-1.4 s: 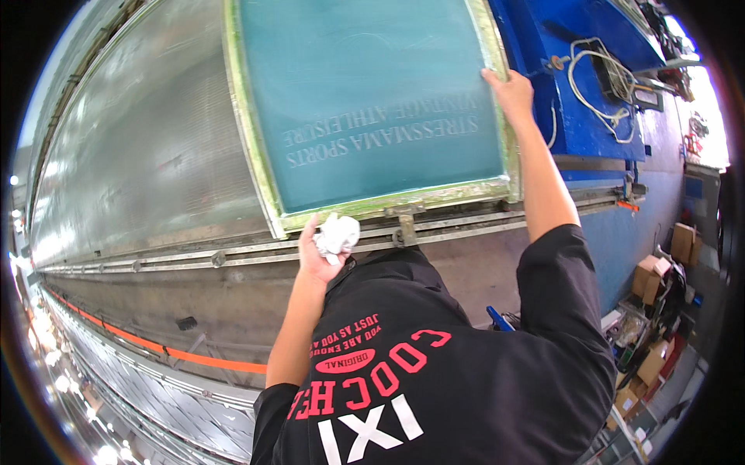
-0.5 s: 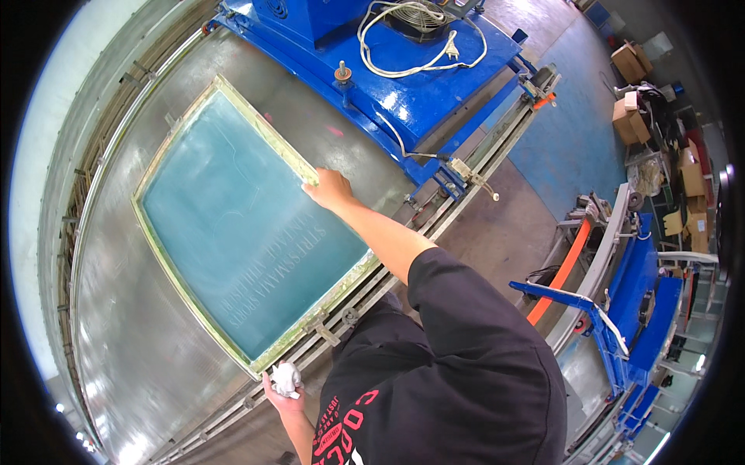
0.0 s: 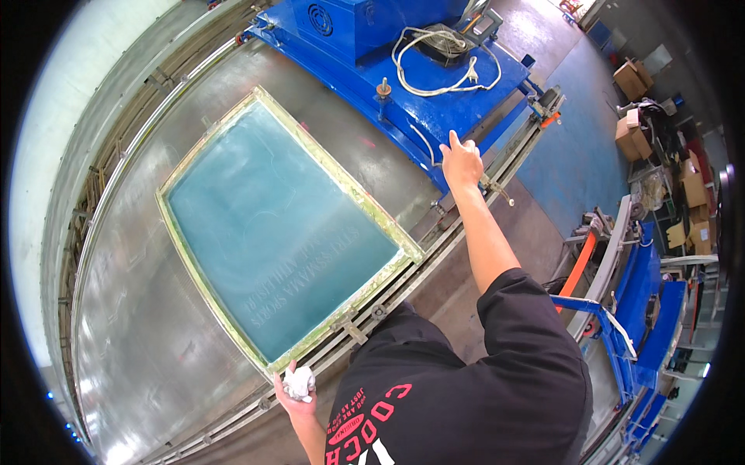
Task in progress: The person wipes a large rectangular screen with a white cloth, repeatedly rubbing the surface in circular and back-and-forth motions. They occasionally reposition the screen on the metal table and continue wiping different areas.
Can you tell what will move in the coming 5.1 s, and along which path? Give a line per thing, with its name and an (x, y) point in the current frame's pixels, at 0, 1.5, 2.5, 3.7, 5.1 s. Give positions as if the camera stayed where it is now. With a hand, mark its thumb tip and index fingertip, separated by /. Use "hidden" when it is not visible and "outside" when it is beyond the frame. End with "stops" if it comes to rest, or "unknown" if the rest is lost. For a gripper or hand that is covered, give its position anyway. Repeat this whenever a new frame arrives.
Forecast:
teal printing screen with frame: (277, 227) (272, 228) (294, 214) (282, 203) (104, 367)
white cloth: (299, 382) (269, 385) (293, 353) (264, 315) outside
blue rail-mounted dryer machine: (390, 64) (367, 49) stops
left hand: (271, 375)/(292, 362) (243, 378)/(258, 372) (265, 338)/(285, 335) (251, 312)/(245, 307) unknown
right hand: (439, 147)/(453, 133) (393, 165)/(409, 147) (378, 151)/(388, 149) (378, 163)/(385, 149) unknown

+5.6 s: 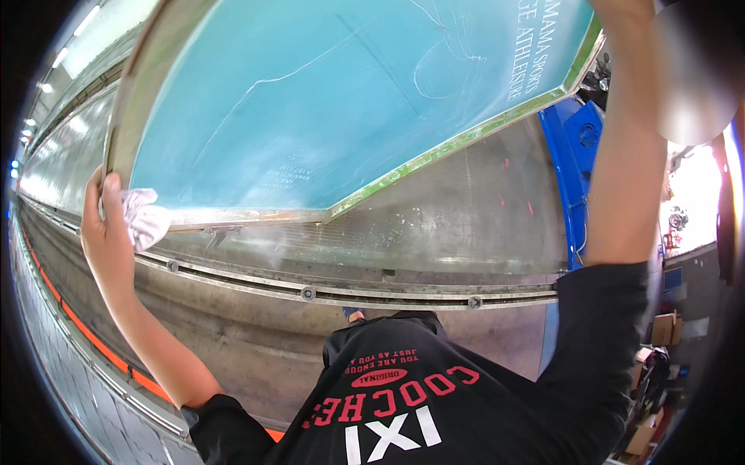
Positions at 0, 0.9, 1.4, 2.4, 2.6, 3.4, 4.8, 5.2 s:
teal printing screen with frame: (343, 81) (401, 107) (473, 185) (479, 199) (477, 198) (459, 194) (487, 193) (482, 195)
white cloth: (142, 219) (266, 240) (388, 259) (399, 261) (418, 264) (422, 154) (505, 224) (497, 227)
left hand: (110, 175)/(110, 169) (239, 210)/(255, 216) (379, 232)/(388, 242) (397, 244)/(386, 243) (419, 263)/(408, 252) (430, 166)/(428, 154) (504, 241)/(510, 238) (497, 244)/(503, 240)

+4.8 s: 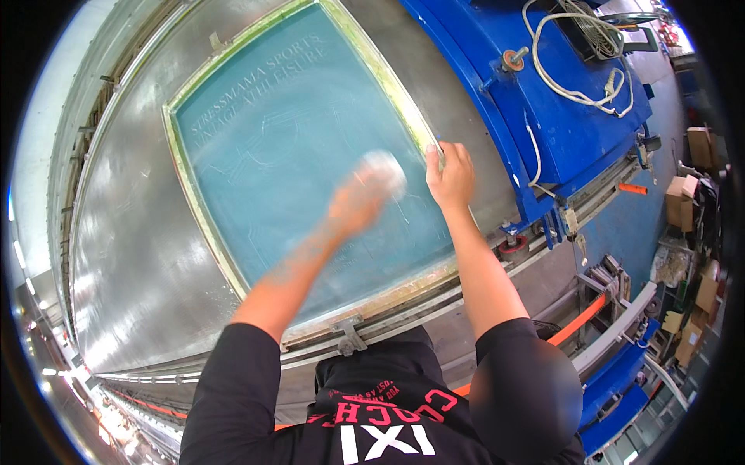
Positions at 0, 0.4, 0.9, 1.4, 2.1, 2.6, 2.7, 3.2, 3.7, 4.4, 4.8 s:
teal printing screen with frame: (312, 163) (310, 166) (304, 170) (287, 172) (201, 226) (174, 257) (174, 259) (208, 235) (205, 231) (188, 246) (190, 246)
white cloth: (382, 174) (366, 191) (430, 206) (265, 313) (238, 356) (198, 372) (194, 370) (196, 323) (185, 242) (175, 195) (225, 247)
left hand: (388, 208)/(401, 193) (378, 220)/(387, 205) (425, 225)/(434, 208) (261, 313)/(251, 304) (230, 357)/(229, 349) (195, 372)/(190, 362) (192, 369)/(187, 361) (204, 328)/(197, 319) (182, 249)/(178, 237) (191, 201)/(188, 188) (227, 268)/(231, 256)
right hand: (430, 148)/(441, 146) (433, 148)/(442, 146) (435, 145)/(445, 138) (445, 132)/(457, 122) (328, 153)/(346, 138) (252, 226)/(266, 215) (249, 229)/(263, 218) (267, 225)/(279, 212) (267, 235)/(277, 223) (245, 238)/(258, 227) (245, 235)/(260, 223)

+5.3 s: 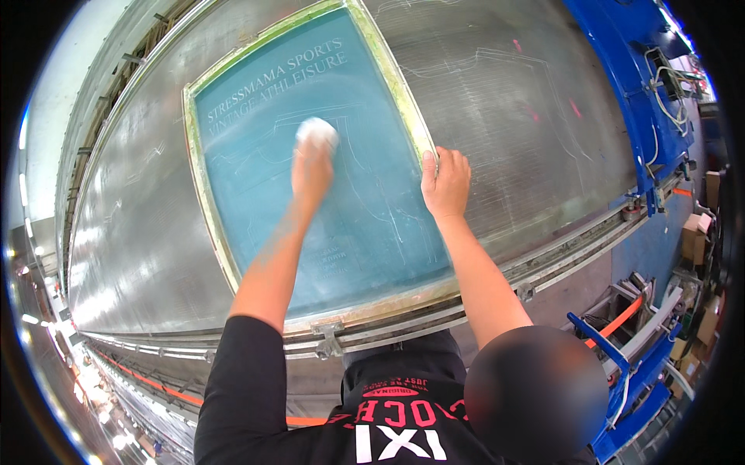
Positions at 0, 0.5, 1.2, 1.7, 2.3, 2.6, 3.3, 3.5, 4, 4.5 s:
teal printing screen with frame: (317, 163) (320, 163) (311, 161) (272, 173) (211, 215) (209, 222) (213, 221) (211, 212) (217, 215) (220, 218)
white cloth: (317, 136) (396, 254) (287, 362) (233, 358) (199, 351) (196, 336) (197, 312) (218, 297) (194, 270) (191, 253)
left hand: (339, 157)/(346, 140) (388, 270)/(401, 259) (278, 365)/(270, 354) (227, 366)/(226, 356) (190, 353)/(192, 345) (186, 337)/(189, 328) (187, 313)/(187, 303) (207, 306)/(202, 298) (199, 282)/(195, 271) (198, 258)/(194, 247)
right hand: (432, 155)/(442, 150) (431, 165)/(445, 155) (438, 157)/(454, 139) (375, 155)/(393, 142) (278, 211)/(296, 201) (281, 212)/(294, 200) (272, 215)/(284, 203) (281, 213)/(293, 203) (291, 211)/(303, 197) (293, 215)/(305, 201)

